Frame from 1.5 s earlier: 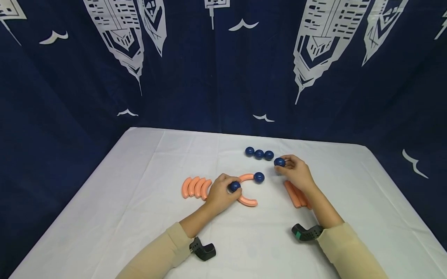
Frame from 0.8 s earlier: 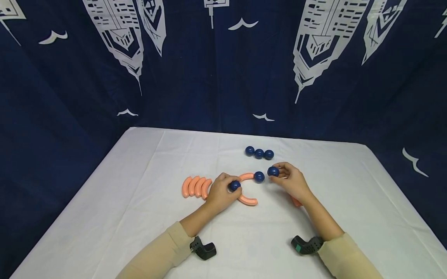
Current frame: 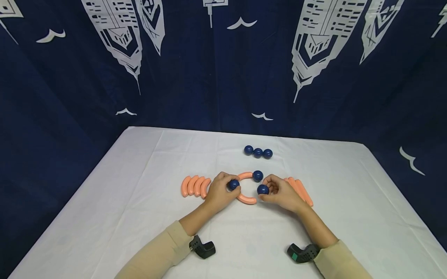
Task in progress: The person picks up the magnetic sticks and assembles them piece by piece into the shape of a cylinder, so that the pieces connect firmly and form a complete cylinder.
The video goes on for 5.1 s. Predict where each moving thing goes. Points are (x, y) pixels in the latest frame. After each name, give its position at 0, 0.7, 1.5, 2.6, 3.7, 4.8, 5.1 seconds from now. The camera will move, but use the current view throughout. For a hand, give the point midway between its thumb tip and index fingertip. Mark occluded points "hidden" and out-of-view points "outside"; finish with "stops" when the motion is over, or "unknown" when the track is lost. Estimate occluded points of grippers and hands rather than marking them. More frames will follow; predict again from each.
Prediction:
blue magnetic ball: (263, 190) (262, 197) (259, 201) (238, 220) (233, 215) (241, 176) (241, 174)
blue magnetic ball: (233, 184) (233, 185) (234, 184) (251, 195) (258, 199) (268, 186) (268, 186)
blue magnetic ball: (258, 176) (258, 176) (259, 177) (274, 220) (259, 231) (245, 200) (243, 198)
curved orange magnetic stick: (245, 175) (245, 175) (246, 175) (267, 203) (266, 216) (259, 201) (259, 200)
curved orange magnetic stick: (246, 200) (246, 200) (244, 201) (238, 204) (243, 201) (255, 177) (255, 176)
left hand: (245, 184) (245, 184) (245, 181) (252, 191) (254, 195) (245, 182) (246, 183)
right hand: (266, 191) (263, 198) (265, 192) (262, 196) (260, 199) (270, 186) (271, 186)

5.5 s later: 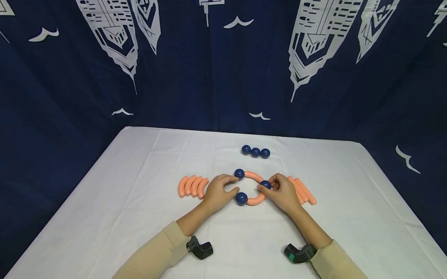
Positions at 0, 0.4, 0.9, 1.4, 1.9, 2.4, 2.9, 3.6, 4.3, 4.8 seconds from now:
curved orange magnetic stick: (201, 187) (201, 187) (201, 187) (202, 186) (203, 184) (206, 185) (210, 186) (221, 184) (228, 181) (229, 181)
left hand: (244, 184) (243, 183) (241, 183) (228, 183) (210, 184) (213, 184) (216, 185) (229, 183) (236, 180) (237, 179)

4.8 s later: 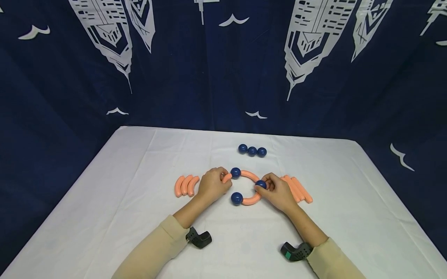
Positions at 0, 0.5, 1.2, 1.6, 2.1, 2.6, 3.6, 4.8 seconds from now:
blue magnetic ball: (235, 173) (235, 173) (233, 175) (231, 177) (230, 178) stops
blue magnetic ball: (261, 185) (260, 185) (260, 185) (259, 183) (258, 182) (256, 177) stops
blue magnetic ball: (237, 198) (237, 198) (237, 200) (241, 202) (244, 204) (252, 202) stops
curved orange magnetic stick: (251, 201) (251, 201) (253, 201) (255, 199) (258, 198) (261, 192) stops
curved orange magnetic stick: (226, 180) (227, 182) (228, 186) (229, 190) (232, 198) stops

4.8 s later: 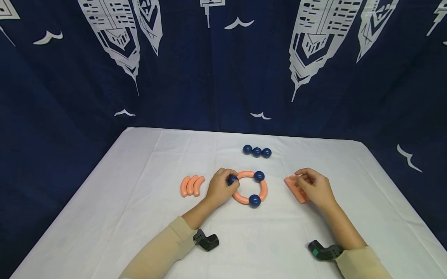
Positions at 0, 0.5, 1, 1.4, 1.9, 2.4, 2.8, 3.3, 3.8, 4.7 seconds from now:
straight orange magnetic stick: (306, 187) (308, 189) (308, 186) (310, 186) (312, 185) (305, 183) (296, 185) (282, 185) (269, 184) (259, 187)
right hand: (300, 176) (308, 180) (310, 181) (312, 183) (314, 179) (307, 175) (297, 176) (284, 176) (273, 176) (264, 183)

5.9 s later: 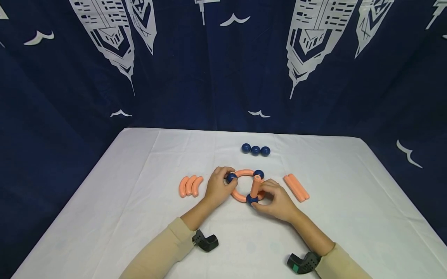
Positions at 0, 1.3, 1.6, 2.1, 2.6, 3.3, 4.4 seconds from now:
blue magnetic ball: (231, 178) (235, 176) (234, 176) (236, 175) (241, 170) (243, 171) (246, 172)
blue magnetic ball: (258, 174) (262, 183) (262, 183) (263, 186) (261, 189) (259, 193) (258, 197)
blue magnetic ball: (252, 200) (243, 203) (243, 203) (240, 201) (232, 194) (229, 191) (228, 191)
curved orange magnetic stick: (262, 193) (257, 200) (257, 201) (255, 202) (249, 200) (244, 201) (243, 203)
curved orange magnetic stick: (244, 172) (249, 175) (249, 175) (251, 175) (254, 176) (255, 179) (257, 182)
curved orange magnetic stick: (237, 196) (230, 191) (231, 189) (230, 184) (231, 178) hidden (237, 175)
straight orange magnetic stick: (256, 187) (246, 190) (246, 190) (244, 188) (236, 181) (232, 179) (230, 179)
left hand: (240, 175) (240, 183) (245, 198) (249, 202) (242, 193) (237, 189) (237, 190)
right hand: (258, 200) (266, 182) (266, 182) (267, 183) (266, 186) (281, 179) (303, 180)

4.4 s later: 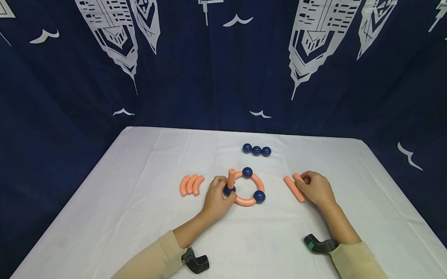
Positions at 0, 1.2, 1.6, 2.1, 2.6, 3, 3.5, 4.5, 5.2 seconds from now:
blue magnetic ball: (247, 172) (247, 172) (247, 172) (247, 172) (247, 172) (247, 172) (247, 172) (252, 174) (256, 185)
blue magnetic ball: (259, 197) (259, 197) (259, 197) (259, 197) (259, 197) (259, 197) (258, 197) (252, 200) (241, 208)
curved orange magnetic stick: (244, 202) (244, 202) (244, 202) (244, 202) (244, 202) (244, 202) (244, 202) (237, 199) (229, 201)
curved orange magnetic stick: (258, 182) (258, 181) (258, 181) (258, 181) (258, 181) (258, 181) (258, 181) hidden (252, 204)
straight orange magnetic stick: (231, 179) (231, 178) (231, 178) (231, 178) (232, 178) (231, 178) (232, 178) (229, 172) (229, 170)
straight orange magnetic stick: (302, 183) (291, 180) (282, 183) (269, 183) (266, 183) (264, 184) (264, 184) (257, 188) (245, 196)
left hand: (238, 189) (238, 189) (238, 189) (238, 189) (238, 189) (238, 189) (238, 189) (233, 180) (232, 181)
right hand: (303, 181) (290, 173) (283, 175) (275, 178) (271, 180) (267, 187) (264, 195) (261, 201) (250, 210)

